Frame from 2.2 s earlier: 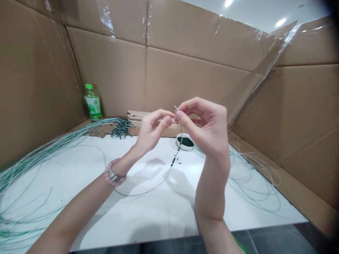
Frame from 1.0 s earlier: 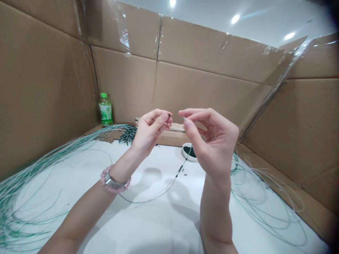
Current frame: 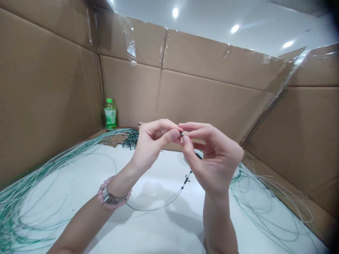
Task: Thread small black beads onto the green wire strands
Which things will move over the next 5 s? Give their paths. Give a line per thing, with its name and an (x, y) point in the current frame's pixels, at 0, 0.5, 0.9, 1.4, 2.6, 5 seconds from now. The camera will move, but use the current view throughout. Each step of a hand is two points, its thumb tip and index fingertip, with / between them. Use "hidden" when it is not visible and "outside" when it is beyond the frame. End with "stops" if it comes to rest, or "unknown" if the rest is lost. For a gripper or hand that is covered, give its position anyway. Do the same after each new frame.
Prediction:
green wire strand: (175, 198) (174, 194) (175, 196) (173, 195) (174, 197) (194, 198)
left hand: (181, 132)/(180, 135) (183, 135)/(181, 134) (178, 132)/(179, 133) (178, 133)/(178, 132) (178, 137)/(183, 138) (189, 163)/(189, 166)
right hand: (183, 142)/(184, 144) (184, 138)/(183, 136) (185, 138)/(184, 135) (189, 137)/(185, 136) (187, 140)/(186, 141) (214, 131)/(213, 135)

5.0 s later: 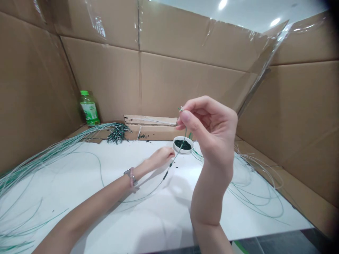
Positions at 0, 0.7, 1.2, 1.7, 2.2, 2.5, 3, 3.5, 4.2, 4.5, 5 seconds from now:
green wire strand: (158, 186) (131, 201) (132, 200) (131, 198) (121, 210) (122, 213) (124, 212) (125, 211) (124, 202) stops
small black bead: hidden (139, 119) (142, 124) (141, 133) (134, 130) (135, 134) (139, 133) (143, 133) (134, 116) (134, 119) (137, 119)
left hand: (175, 150)/(175, 154) (140, 117)/(143, 127) (141, 122)/(144, 125) (144, 134)/(144, 133) (134, 132)/(136, 130) (136, 135)/(137, 133) (139, 135)/(139, 133) (143, 136)/(143, 133) (136, 119)/(135, 118) (136, 122)/(135, 120) (138, 122)/(138, 121)
right hand: (181, 111)/(180, 116) (150, 131)/(147, 131) (148, 133)/(145, 136) (154, 138)/(149, 138) (152, 138)/(145, 143) (145, 143)/(138, 143) (147, 142)/(139, 144) (147, 139)/(137, 144) (142, 120)/(139, 124) (147, 127)/(139, 132) (147, 127)/(138, 130)

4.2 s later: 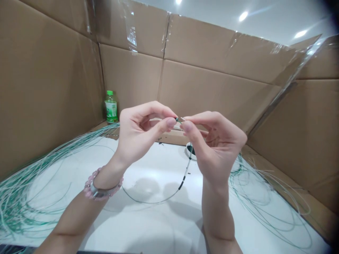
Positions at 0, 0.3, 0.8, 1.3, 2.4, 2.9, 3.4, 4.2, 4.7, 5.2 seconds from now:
green wire strand: (172, 195) (170, 194) (170, 194) (168, 194) (179, 190) (189, 184) (181, 184) (169, 190) stops
small black bead: (176, 119) (177, 122) (179, 123) (178, 122) (190, 167) hidden hidden hidden hidden hidden
left hand: (179, 122)/(176, 122) (180, 125)/(177, 123) (180, 125)/(179, 125) (177, 124)/(183, 124) unknown
right hand: (185, 123)/(184, 127) (186, 131)/(185, 134) (186, 130)/(182, 133) (182, 127)/(179, 128) (196, 121)/(193, 124) (202, 121)/(201, 126) (200, 117)/(200, 123) (187, 132)/(187, 133) (185, 129)/(183, 131) (188, 128)/(189, 127)

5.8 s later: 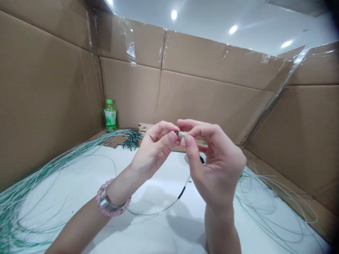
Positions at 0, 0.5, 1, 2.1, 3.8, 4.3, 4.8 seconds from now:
green wire strand: (172, 205) (170, 205) (167, 205) (168, 207) (183, 203) (203, 204) (186, 207)
small black bead: (177, 133) (178, 132) (176, 133) (177, 134) (197, 161) (208, 165) hidden
right hand: (185, 140)/(186, 141) (185, 138)/(185, 136) (186, 140)/(183, 145) (186, 141)/(183, 145) (192, 134)/(192, 138) (197, 138)/(198, 145) (200, 131)/(201, 136)

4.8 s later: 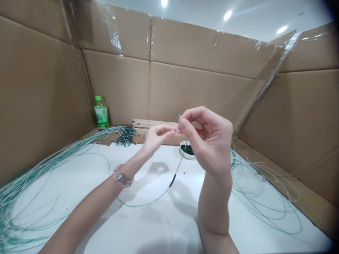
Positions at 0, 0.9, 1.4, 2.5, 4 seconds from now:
green wire strand: (163, 194) (145, 196) (147, 194) (143, 198) (145, 196)
right hand: (180, 121)/(180, 125) (163, 134)/(159, 136) (163, 130)/(160, 132) (159, 128)/(159, 129) (166, 130)/(161, 131)

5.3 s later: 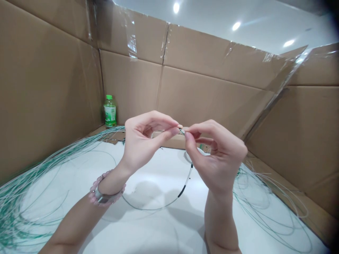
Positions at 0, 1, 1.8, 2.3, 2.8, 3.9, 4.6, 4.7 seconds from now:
green wire strand: (172, 202) (174, 201) (177, 197) (198, 197) (187, 197) (174, 203) stops
small black bead: (190, 178) (190, 178) (190, 178) (194, 152) (196, 137) (188, 131) (188, 135) (188, 135)
left hand: (181, 131)/(178, 127) (177, 126)/(176, 127) (183, 130)/(183, 129) (203, 143)/(196, 145) (199, 136)/(196, 139) (188, 130)/(188, 129) (187, 136)/(191, 135) (187, 134)/(191, 134)
right hand: (189, 137)/(186, 139) (184, 130)/(183, 131) (187, 132)/(184, 136) (202, 135)/(204, 140) (208, 126)/(206, 131) (192, 135)/(194, 136) (191, 140)/(190, 142) (190, 140)/(190, 142)

